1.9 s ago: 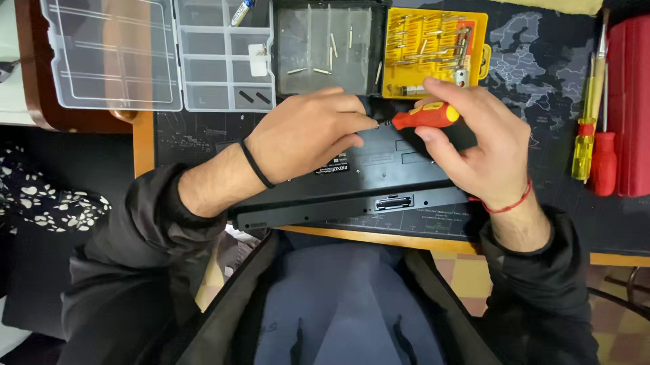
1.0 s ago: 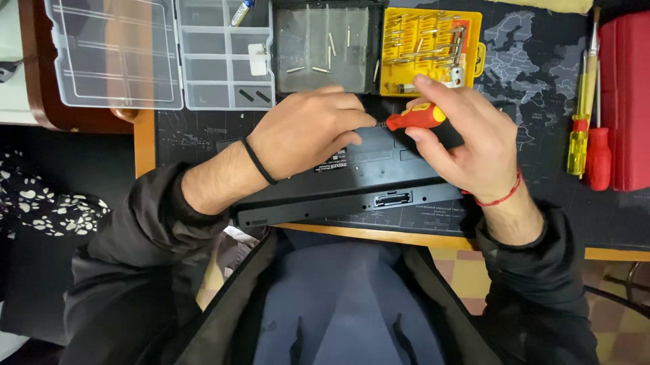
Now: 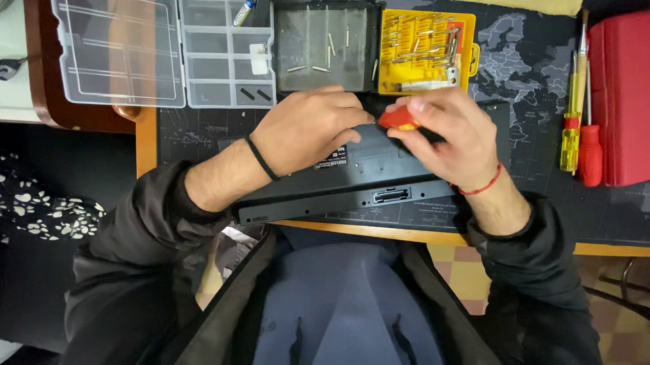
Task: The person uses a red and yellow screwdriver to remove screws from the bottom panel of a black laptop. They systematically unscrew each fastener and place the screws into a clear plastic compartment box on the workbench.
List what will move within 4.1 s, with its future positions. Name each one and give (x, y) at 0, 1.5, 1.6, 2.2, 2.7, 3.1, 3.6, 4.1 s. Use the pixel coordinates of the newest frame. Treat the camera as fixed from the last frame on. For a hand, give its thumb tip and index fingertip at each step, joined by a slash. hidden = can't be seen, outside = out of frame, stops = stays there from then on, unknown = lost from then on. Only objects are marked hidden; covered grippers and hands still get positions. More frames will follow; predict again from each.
left hand: (357, 142)/(368, 125) (341, 153)/(351, 131) (339, 152)/(349, 134) (332, 167)/(356, 131) (332, 164)/(351, 133) stops
right hand: (392, 131)/(413, 103) (403, 121)/(394, 102) (393, 120)/(405, 97) (410, 117)/(407, 101) (386, 127)/(408, 109) (385, 125)/(407, 113) (381, 129)/(407, 110) (385, 126)/(416, 103)

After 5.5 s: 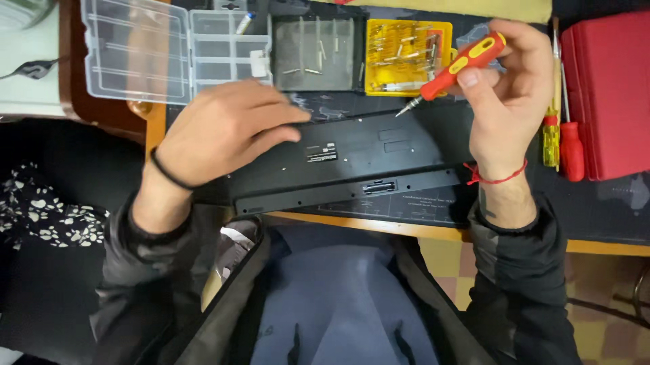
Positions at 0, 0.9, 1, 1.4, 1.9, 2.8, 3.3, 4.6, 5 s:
red and yellow screwdriver: (455, 71) (257, 45) (258, 45) (257, 49) (334, 38) (493, 98) (490, 106) (504, 127) (498, 129)
black keyboard: (355, 159) (355, 159) (355, 159) (355, 159) (351, 160) (343, 163) (332, 165) stops
left hand: (298, 135)/(305, 115) (245, 151)/(238, 132) (239, 146)/(237, 131) (235, 143)/(236, 131) (221, 146)/(223, 130) (371, 205)/(387, 179) (416, 152)/(419, 123) (421, 141)/(443, 122) (420, 142)/(424, 129)
right hand: (468, 71)/(497, 32) (263, 56)/(252, 23) (263, 55)/(253, 24) (260, 60)/(252, 30) (338, 44)/outside (498, 103)/(518, 68) (499, 109)/(509, 79) (514, 137)/(538, 113) (506, 138)/(529, 116)

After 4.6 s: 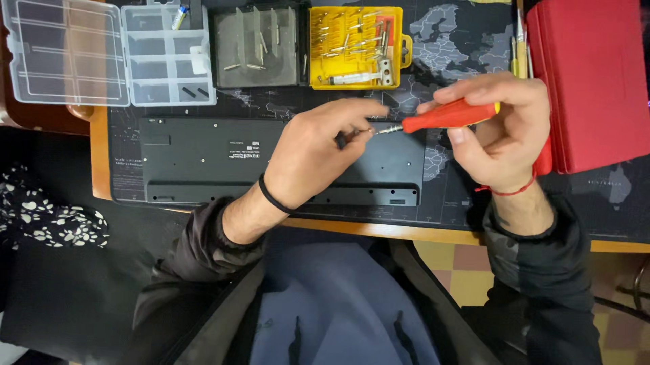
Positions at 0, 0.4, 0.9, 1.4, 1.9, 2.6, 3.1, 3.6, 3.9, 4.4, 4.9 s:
red and yellow screwdriver: (441, 117) (438, 119) (434, 123) (438, 127) (438, 121) (411, 114) (400, 115) (397, 116) stops
left hand: (365, 135)/(384, 113) (364, 135)/(363, 121) (360, 124)/(364, 121) (366, 125)/(364, 115) (362, 130)/(364, 118) (327, 123)/(344, 103) (345, 133)/(348, 115) (349, 133)/(355, 120) stops
right hand: (452, 127)/(474, 100) (448, 129)/(468, 104) (439, 133)/(456, 109) (437, 145)/(463, 113) (431, 145)/(463, 100) (402, 131)/(422, 94) (392, 133)/(407, 97) (391, 133)/(401, 95) (390, 132)/(400, 95) (390, 128)/(401, 88) (389, 125)/(398, 86)

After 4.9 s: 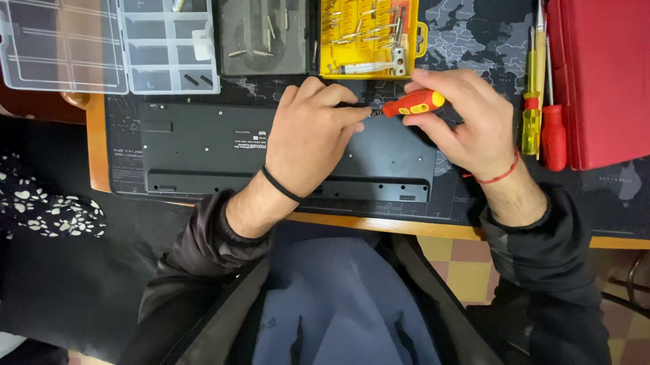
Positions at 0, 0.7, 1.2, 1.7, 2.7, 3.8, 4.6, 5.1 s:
red and yellow screwdriver: (409, 104) (401, 106) (387, 101) (379, 113) (390, 105) (389, 108) (391, 102) (389, 102)
right hand: (402, 117)/(415, 76) (400, 113)/(408, 71) (397, 103)/(388, 78) (381, 112)/(375, 99) (387, 111)/(393, 85) (382, 122)/(399, 93) (403, 118)/(401, 93) (385, 113)/(404, 98)

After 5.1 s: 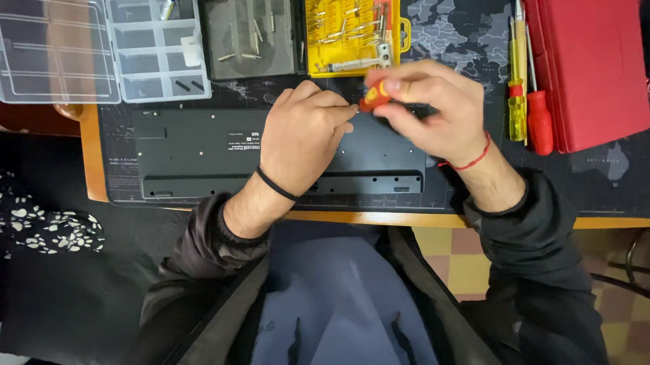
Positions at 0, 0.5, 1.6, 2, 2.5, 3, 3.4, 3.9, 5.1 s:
red and yellow screwdriver: (375, 97) (375, 97) (372, 93) (372, 93) (371, 95) (372, 102) (391, 87) (435, 79) (452, 46)
left hand: (350, 126)/(357, 109) (347, 128)/(341, 108) (359, 201)/(346, 125) (359, 201)/(346, 125) (358, 201)/(345, 126) (358, 200)/(345, 126) (358, 200)/(344, 128) (357, 205)/(361, 113) (171, 151)/(162, 131)
right hand: (372, 109)/(389, 93) (377, 112)/(391, 93) (374, 101)/(374, 84) (371, 107)/(382, 85) (364, 113)/(389, 93) (360, 109)/(368, 84) (376, 88)/(389, 61) (425, 80)/(447, 47) (448, 53)/(497, 24)

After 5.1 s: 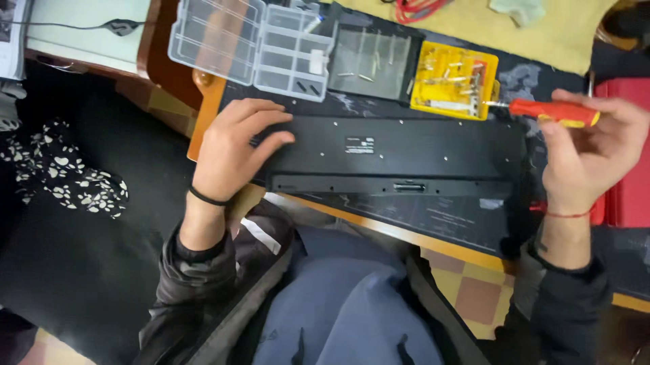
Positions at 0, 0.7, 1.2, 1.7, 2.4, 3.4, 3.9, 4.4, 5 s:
red and yellow screwdriver: (546, 112) (334, 12) (331, 16) (330, 21) (379, 58) (350, 122) (357, 128) (353, 141) (346, 144)
left hand: (292, 135)/(289, 117) (268, 115)/(273, 108) (264, 110)/(270, 106) (265, 112)/(271, 108) (264, 199)/(281, 141) (306, 151)/(305, 148) (301, 147)/(298, 142) (302, 145)/(296, 140) (298, 142)/(293, 141)
right hand: (540, 116)/(591, 103) (334, 28)/outside (328, 30)/outside (328, 35)/(330, 4) (379, 66)/(384, 30) (354, 124)/(358, 102) (361, 136)/(373, 111) (355, 149)/(360, 126) (349, 150)/(350, 123)

